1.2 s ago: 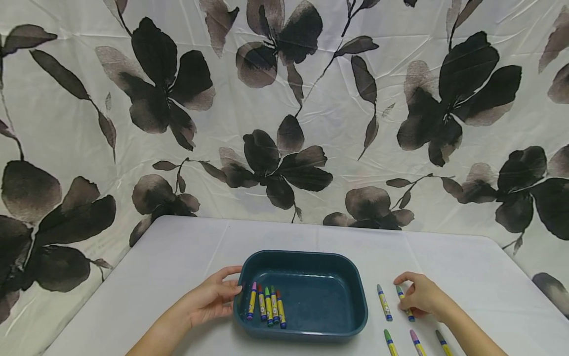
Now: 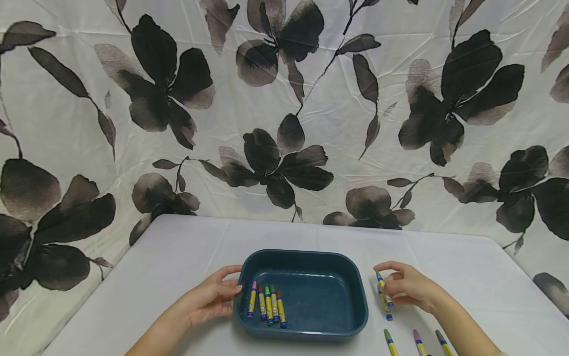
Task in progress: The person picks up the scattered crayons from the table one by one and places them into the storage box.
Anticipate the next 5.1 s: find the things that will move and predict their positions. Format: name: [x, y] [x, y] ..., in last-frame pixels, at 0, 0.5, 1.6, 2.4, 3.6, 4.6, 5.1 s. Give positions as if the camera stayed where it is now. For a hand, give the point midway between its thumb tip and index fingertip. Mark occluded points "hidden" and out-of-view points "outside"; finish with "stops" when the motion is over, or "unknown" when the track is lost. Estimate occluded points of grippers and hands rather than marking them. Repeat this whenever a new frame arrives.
teal-green crayon with yellow wrapper: [385, 290] [379, 283] [361, 277] [345, 275] [310, 296] [286, 310] [286, 310]
right hand: [369, 278] [363, 270] [346, 265] [330, 262] [298, 284] [308, 269] [322, 263]

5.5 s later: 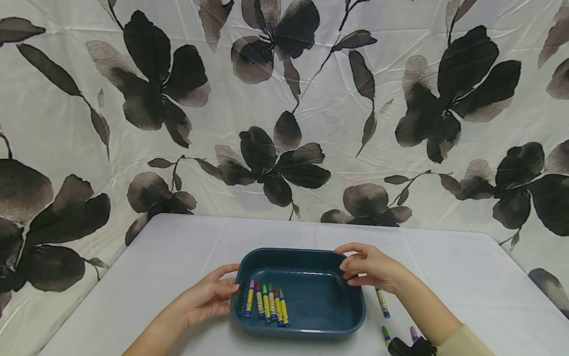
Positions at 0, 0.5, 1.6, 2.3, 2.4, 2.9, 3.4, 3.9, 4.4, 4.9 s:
right hand: [329, 258] [340, 255] [357, 259] [365, 267] [365, 270] [367, 279] [368, 284] stops

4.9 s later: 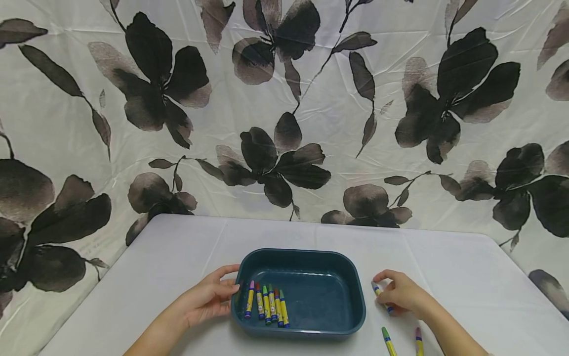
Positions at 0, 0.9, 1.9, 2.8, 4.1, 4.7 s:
light blue-gray crayon with yellow wrapper: [382, 299] [376, 287] [374, 277] [363, 273] [331, 272] [314, 284]
right hand: [366, 289] [360, 278] [356, 266] [347, 261] [318, 262] [300, 274]

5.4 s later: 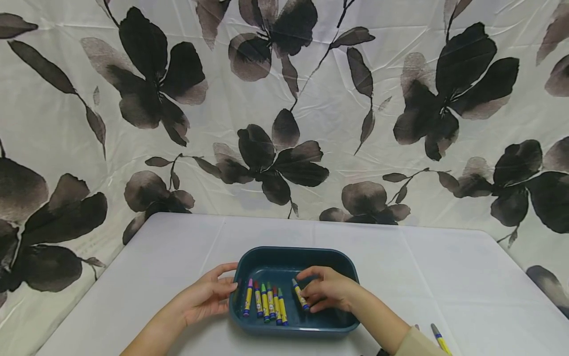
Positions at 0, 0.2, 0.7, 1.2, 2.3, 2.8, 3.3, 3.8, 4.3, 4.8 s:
light blue-gray crayon with yellow wrapper: [300, 296] [288, 306] stops
right hand: [291, 284] [292, 282] [304, 273] [317, 264] [350, 269] [363, 273] [378, 282] [385, 289] [398, 297] [414, 305]

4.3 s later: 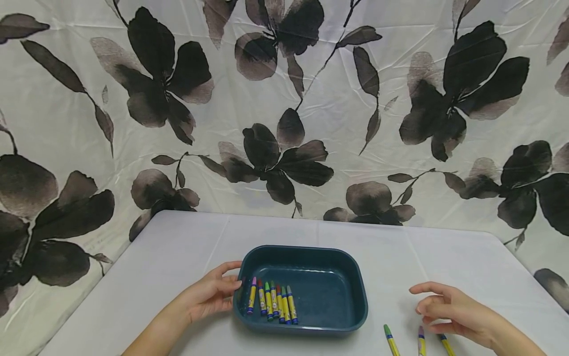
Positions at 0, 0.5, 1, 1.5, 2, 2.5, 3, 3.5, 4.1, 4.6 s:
dark gray crayon with yellow wrapper: [446, 343] [446, 343] [446, 343] [446, 343] [445, 343] [442, 342] [436, 334] [427, 320] [404, 304] [392, 296]
right hand: [402, 298] [418, 306] [429, 316] [428, 323] [423, 328] [422, 328] [416, 319] [404, 300] [384, 284] [372, 276]

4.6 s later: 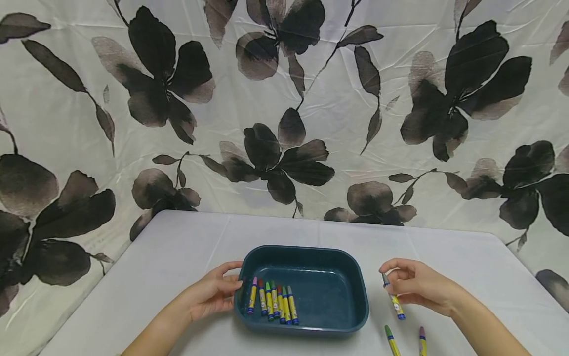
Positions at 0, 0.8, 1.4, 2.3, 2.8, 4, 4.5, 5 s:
dark gray crayon with yellow wrapper: [393, 297] [374, 287] [357, 283] [335, 287] [321, 295] [300, 308] stops
right hand: [373, 277] [356, 270] [338, 266] [318, 271] [305, 279] [299, 279] [310, 272] [322, 273]

